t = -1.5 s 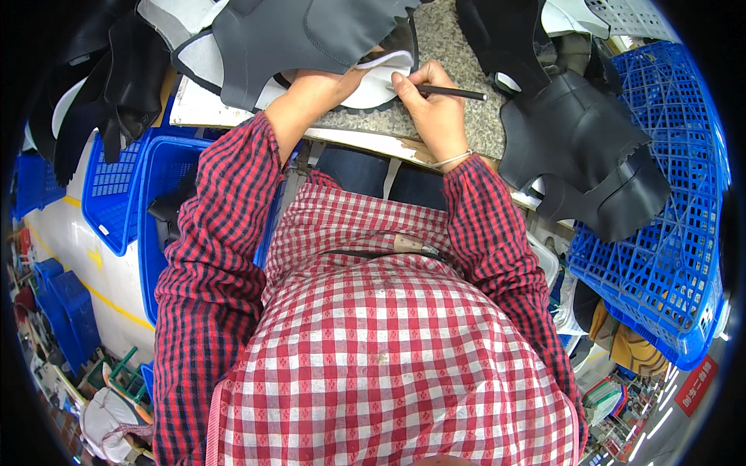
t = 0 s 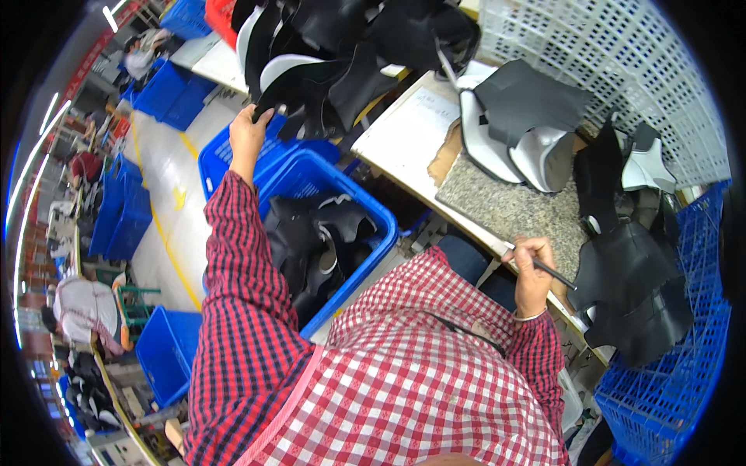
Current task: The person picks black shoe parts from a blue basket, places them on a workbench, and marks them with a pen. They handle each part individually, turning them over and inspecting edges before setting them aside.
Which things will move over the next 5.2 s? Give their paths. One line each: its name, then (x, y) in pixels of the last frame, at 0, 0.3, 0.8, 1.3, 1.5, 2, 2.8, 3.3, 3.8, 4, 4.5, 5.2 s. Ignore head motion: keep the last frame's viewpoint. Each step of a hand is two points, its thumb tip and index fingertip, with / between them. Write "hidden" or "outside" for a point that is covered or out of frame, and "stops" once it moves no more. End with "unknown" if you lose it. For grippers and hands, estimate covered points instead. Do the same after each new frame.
black marking pen: (545, 269) (561, 279) (538, 219) (522, 215) (522, 214) (521, 178) (552, 204) (575, 226) (531, 204) (524, 203) (522, 203) (518, 195)
black shoe upper with white lining: (315, 87) (377, 65) (445, 134) (444, 151) (445, 152) (449, 148) (672, 139) (650, 176) stops
black shoe upper with white lining: (297, 29) (297, 29) (297, 29) (297, 29) (297, 29) (297, 29) (343, 65) (435, 107) (431, 125) (433, 121) (433, 123) (419, 131)
left hand: (273, 109)/(260, 105) (375, 48)/(366, 50) (476, 199)/(489, 193) (469, 214)/(493, 186) (473, 216)/(499, 187) (471, 218)/(477, 191) (315, 70)/(309, 67) (481, 173)/(485, 163) (470, 191)/(500, 182) (471, 192)/(500, 182) (467, 191)/(500, 183) (398, 192)/(377, 168)
right hand: (519, 249)/(520, 248) (542, 254)/(540, 254) (502, 198)/(510, 201) (488, 200)/(499, 208) (489, 201)/(499, 209) (493, 155)/(519, 142) (708, 162)/(711, 161) (564, 204)/(529, 193) (497, 186)/(505, 195) (497, 186)/(505, 195) (495, 188)/(502, 197) (493, 178)/(492, 177)

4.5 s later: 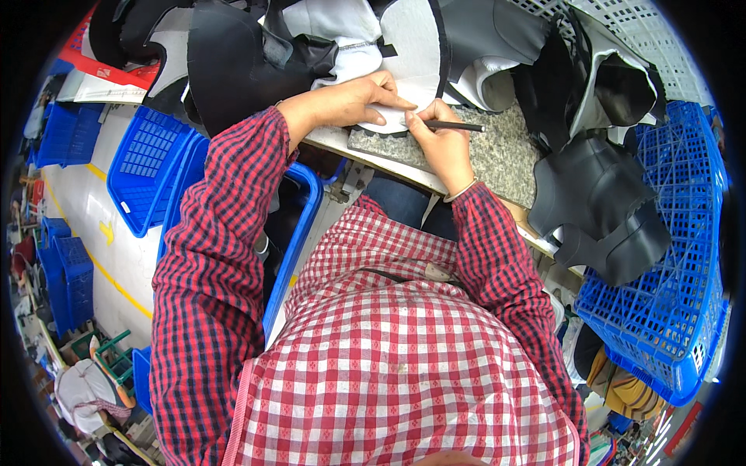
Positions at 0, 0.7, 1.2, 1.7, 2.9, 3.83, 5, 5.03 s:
black marking pen: (446, 125) (439, 118) (502, 142) (479, 127) (481, 134) (351, 104) (629, 287) (623, 285)
black shoe upper with white lining: (321, 61) (303, 78) (349, 56) (349, 72) (349, 69) (341, 96) (627, 138) (627, 137)
left hand: (377, 125)/(415, 108) (294, 152)/(266, 132) (413, 131)/(402, 94) (401, 99)/(403, 76) (385, 143)/(389, 126) (329, 159)/(327, 132) (275, 29)/(274, 32) (276, 23)/(278, 27)
right hand: (409, 115)/(420, 123) (403, 105)/(402, 104) (470, 119)/(471, 115) (439, 110)/(448, 119) (443, 117)/(466, 83) (392, 64)/(397, 53) (617, 230)/(606, 223) (610, 231)/(600, 225)

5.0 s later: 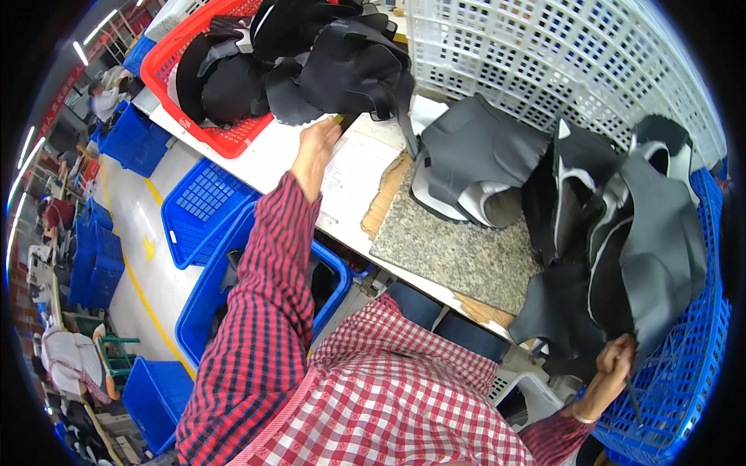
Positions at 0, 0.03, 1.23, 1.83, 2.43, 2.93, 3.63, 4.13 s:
black marking pen: (633, 398) (625, 399) (671, 285) (640, 331) (577, 354) (599, 370) (468, 325) (336, 273)
black shoe upper with white lining: (577, 186) (577, 186) (577, 186) (577, 186) (594, 164) (592, 181) (596, 195) (596, 195)
black shoe upper with white lining: (647, 245) (647, 244) (603, 250) (614, 276) (661, 255) (643, 269) (635, 268) (635, 268)
left hand: (328, 117)/(327, 119) (329, 111)/(332, 114) (351, 92)/(352, 95) (583, 287)/(569, 277) (686, 212)/(684, 198) (668, 203)/(664, 204) (257, 226)/(255, 223) (278, 221)/(277, 216)
right hand: (629, 343)/(618, 336) (620, 345)/(611, 340) (658, 233)/(630, 230) (653, 273)/(650, 270) (601, 328)/(612, 324) (623, 349)/(627, 330) (444, 308)/(451, 302) (320, 293)/(331, 292)

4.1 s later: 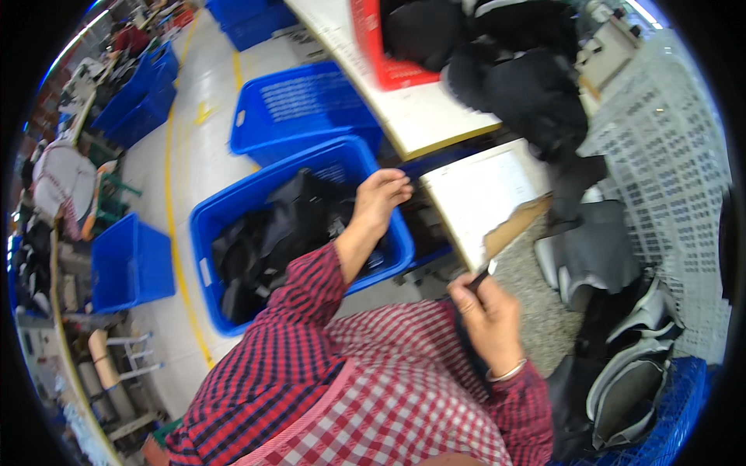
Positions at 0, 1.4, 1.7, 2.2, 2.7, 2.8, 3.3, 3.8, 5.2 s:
black marking pen: (479, 280) (533, 340) (533, 340) (551, 270) (572, 328) (562, 326) (558, 312) (560, 313) (577, 344)
black shoe upper with white lining: (539, 99) (532, 96) (546, 92) outside (536, 226) (529, 223) (518, 234) (511, 234) (606, 241)
left hand: (401, 179)/(402, 174) (499, 110)/(498, 115) (517, 81)/(510, 76) (587, 32)/(576, 14) (515, 291)/(533, 264) (523, 286)/(539, 258) (511, 290)/(534, 261) (511, 291)/(531, 260) (639, 121)/(644, 97)
right hand: (455, 289)/(459, 291) (528, 327)/(529, 323) (528, 325)/(528, 323) (544, 261)/(541, 247) (585, 323)/(564, 308) (558, 305)/(546, 305) (540, 289)/(544, 294) (542, 286)/(543, 297) (575, 314)/(578, 306)

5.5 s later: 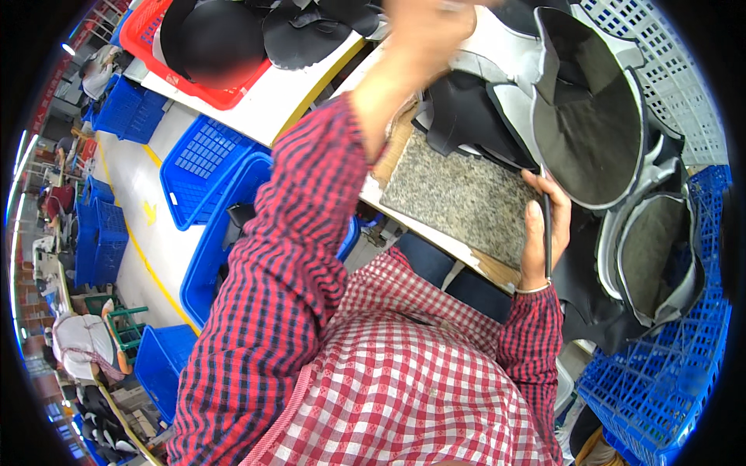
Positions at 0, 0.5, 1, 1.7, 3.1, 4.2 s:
black marking pen: (545, 227) (529, 268) (546, 263) (518, 264) (509, 239) hidden
black shoe upper with white lining: hidden outside outside (361, 141) (372, 156) (414, 192)
left hand: (470, 17)/outside outside outside (419, 228)/(438, 195) (416, 233)/(433, 202) (333, 122)/(347, 97)
right hand: (529, 202)/(540, 179) (511, 246)/(516, 231) (527, 244)/(527, 226) (493, 237)/(496, 227) (483, 212)/(481, 218) (491, 233)/(486, 220)

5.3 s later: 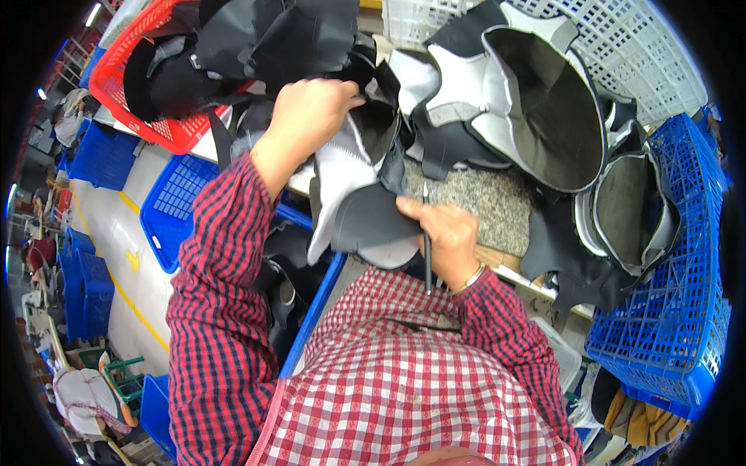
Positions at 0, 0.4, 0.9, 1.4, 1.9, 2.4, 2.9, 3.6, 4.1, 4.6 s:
black marking pen: (427, 242) (426, 225) (528, 212) (598, 205) (640, 202) (542, 239) (495, 214) (485, 221) (498, 257) (595, 313)
black shoe upper with white lining: (356, 186) (331, 150) (682, 98) (634, 103) (638, 150) (621, 174) stops
black shoe upper with white lining: (247, 130) (247, 130) (261, 146) (254, 146) (288, 100) (460, 171) (458, 170) (458, 174) (473, 165) (641, 158)
left hand: (355, 102)/(344, 98) (260, 140)/(254, 126) (228, 156)/(229, 148) (206, 181)/(211, 173) (383, 108)/(388, 90) (456, 227)/(442, 194) (449, 212)/(430, 184) (452, 218)/(434, 187) (439, 202)/(452, 176) unknown
right hand: (416, 221)/(405, 203) (409, 180)/(386, 162) (694, 174)/(699, 175) (639, 140)/(657, 140) (637, 166)/(647, 183) (564, 232)/(532, 198) (455, 211)/(463, 214) (454, 209)/(463, 215) (471, 244)/(465, 246) (590, 295)/(582, 288)

